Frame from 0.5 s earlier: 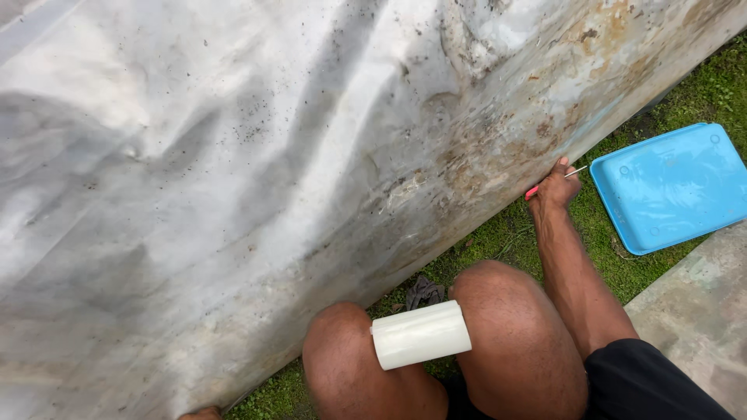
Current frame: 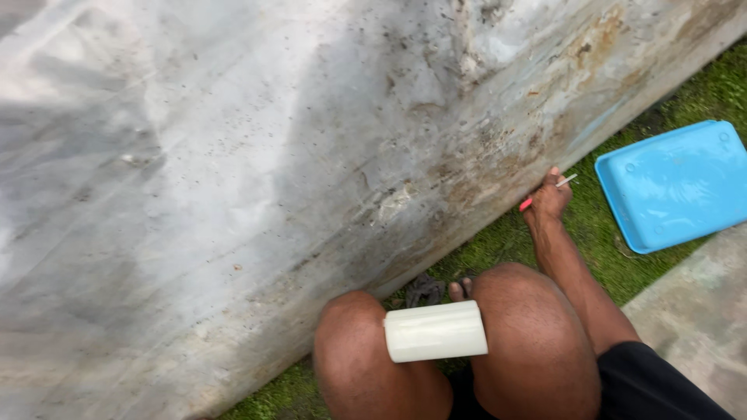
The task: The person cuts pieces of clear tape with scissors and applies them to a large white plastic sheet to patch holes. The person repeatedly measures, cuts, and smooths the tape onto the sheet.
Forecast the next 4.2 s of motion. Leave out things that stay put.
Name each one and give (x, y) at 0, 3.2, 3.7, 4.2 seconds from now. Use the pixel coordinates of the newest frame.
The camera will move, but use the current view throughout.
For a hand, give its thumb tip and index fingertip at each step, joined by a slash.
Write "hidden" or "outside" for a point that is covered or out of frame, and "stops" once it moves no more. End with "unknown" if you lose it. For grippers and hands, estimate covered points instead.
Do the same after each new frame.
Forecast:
red-handled scissors: (543, 195) (562, 175) (566, 179) (573, 186)
large white plastic sheet: (280, 163) (358, 52) (362, 51) (370, 55)
right hand: (560, 152)/(546, 151) (559, 135)/(547, 152) (563, 136)/(550, 151) (572, 137)/(559, 154)

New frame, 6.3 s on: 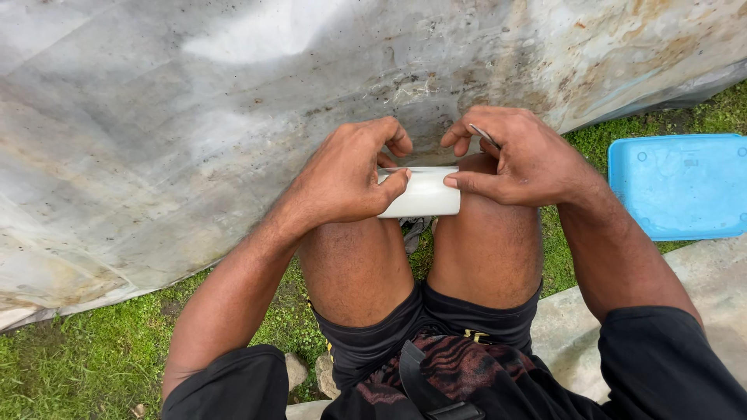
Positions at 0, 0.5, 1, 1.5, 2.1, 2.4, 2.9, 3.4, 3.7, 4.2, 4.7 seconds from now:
red-handled scissors: (486, 136) (473, 147) (472, 131) (468, 138) (471, 138) (480, 138) (480, 126) (461, 116) (467, 119) (491, 122) (496, 94)
left hand: (403, 176)/(401, 148) (412, 170)/(407, 160) (422, 158)/(411, 153) (418, 175)/(409, 173) (411, 160)/(399, 156) (415, 155)/(402, 151) (413, 153)/(398, 147) (396, 166)/(400, 148) (403, 152)/(396, 150) (408, 146)/(397, 142) (411, 123)/(405, 129)
right hand: (451, 186)/(452, 145) (449, 175)/(456, 160) (449, 170)/(459, 164) (447, 182)/(462, 180) (448, 169)/(459, 161) (447, 162)/(457, 150) (447, 155)/(458, 145) (439, 155)/(451, 152) (445, 152)/(454, 145) (456, 149)/(466, 136) (456, 132)/(452, 121)

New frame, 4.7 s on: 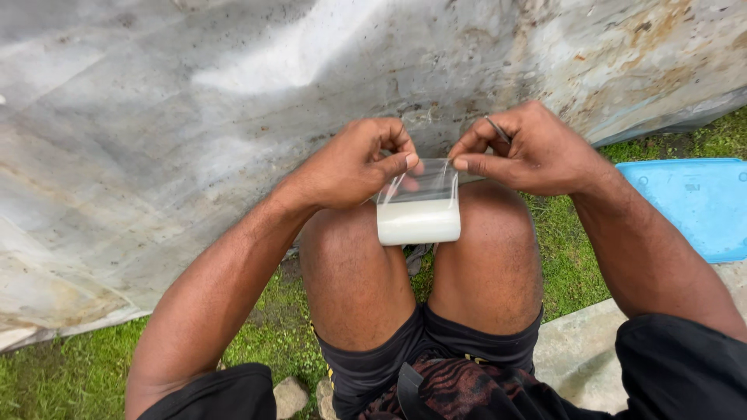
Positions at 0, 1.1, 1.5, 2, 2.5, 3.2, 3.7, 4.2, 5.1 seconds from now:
red-handled scissors: (500, 132) (520, 218) (529, 228) (540, 213) (512, 194) (489, 197) (493, 198) (493, 198) (501, 193)
roll of clear tape: (419, 222) (417, 224) (418, 228) (418, 232) (419, 237) stops
left hand: (415, 159)/(409, 165) (411, 161)/(407, 169) (422, 175)/(407, 177) (436, 169)/(402, 179) (438, 172)/(401, 177) (439, 175)/(403, 178) (441, 183)/(407, 180) stops
right hand: (460, 168)/(456, 156) (532, 236)/(528, 209) (559, 237)/(533, 212) (554, 229)/(542, 203) (556, 216)/(530, 191) (529, 225)/(506, 199) (532, 226)/(508, 201) (538, 222)/(510, 205) (536, 209)/(518, 199)

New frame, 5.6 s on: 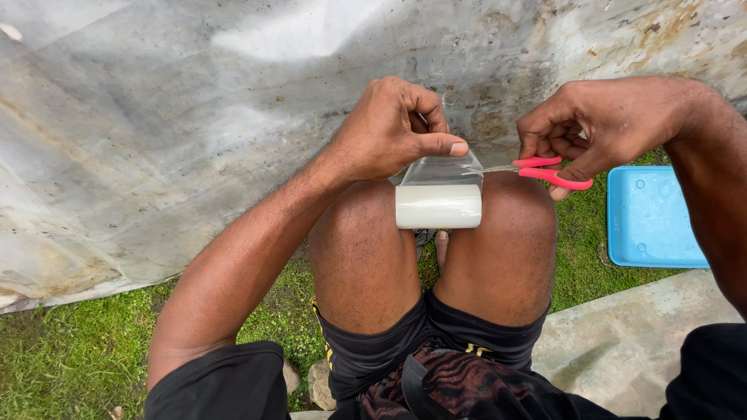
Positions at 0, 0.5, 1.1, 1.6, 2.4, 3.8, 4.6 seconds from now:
red-handled scissors: (522, 169) (500, 170) (501, 170) (495, 174) (494, 171) (486, 171) (475, 174)
right hand: (556, 197)/(532, 176) (538, 199)/(509, 178) (529, 196)/(505, 178) (530, 203)/(502, 180) (526, 201)/(495, 177) (515, 203)/(490, 177) (504, 206)/(490, 180)

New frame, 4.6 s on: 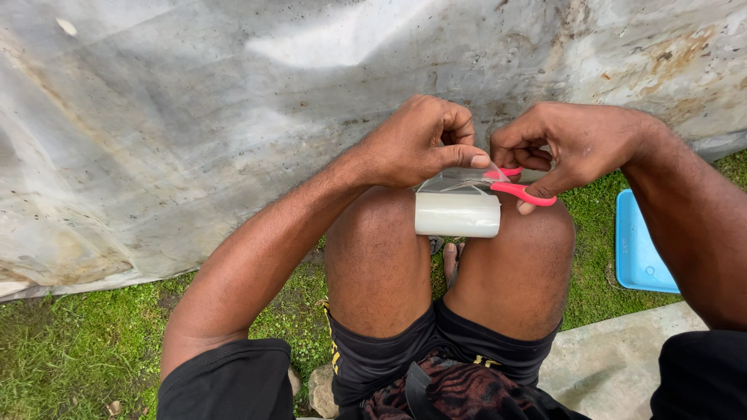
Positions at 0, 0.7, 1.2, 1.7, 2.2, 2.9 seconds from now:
red-handled scissors: (494, 182) (487, 179) (470, 181) (445, 180) (519, 136) (594, 79)
piece of clear tape: hidden hidden hidden (468, 150) (485, 26) outside
left hand: (485, 166)/(458, 157) (485, 166)/(456, 157) (485, 164)/(453, 155) (476, 135)/(453, 139) (480, 3)/(464, 31) outside
right hand: (522, 214)/(508, 188) (521, 199)/(508, 186) (503, 203)/(498, 183) (473, 204)/(459, 181) (518, 159)/(507, 127) (576, 100)/(592, 65)

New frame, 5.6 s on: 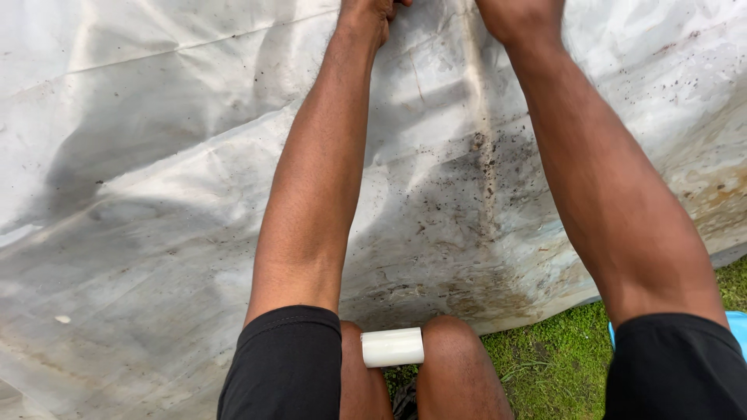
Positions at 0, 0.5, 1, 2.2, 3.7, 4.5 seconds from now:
red-handled scissors: hidden hidden (497, 6) outside outside outside

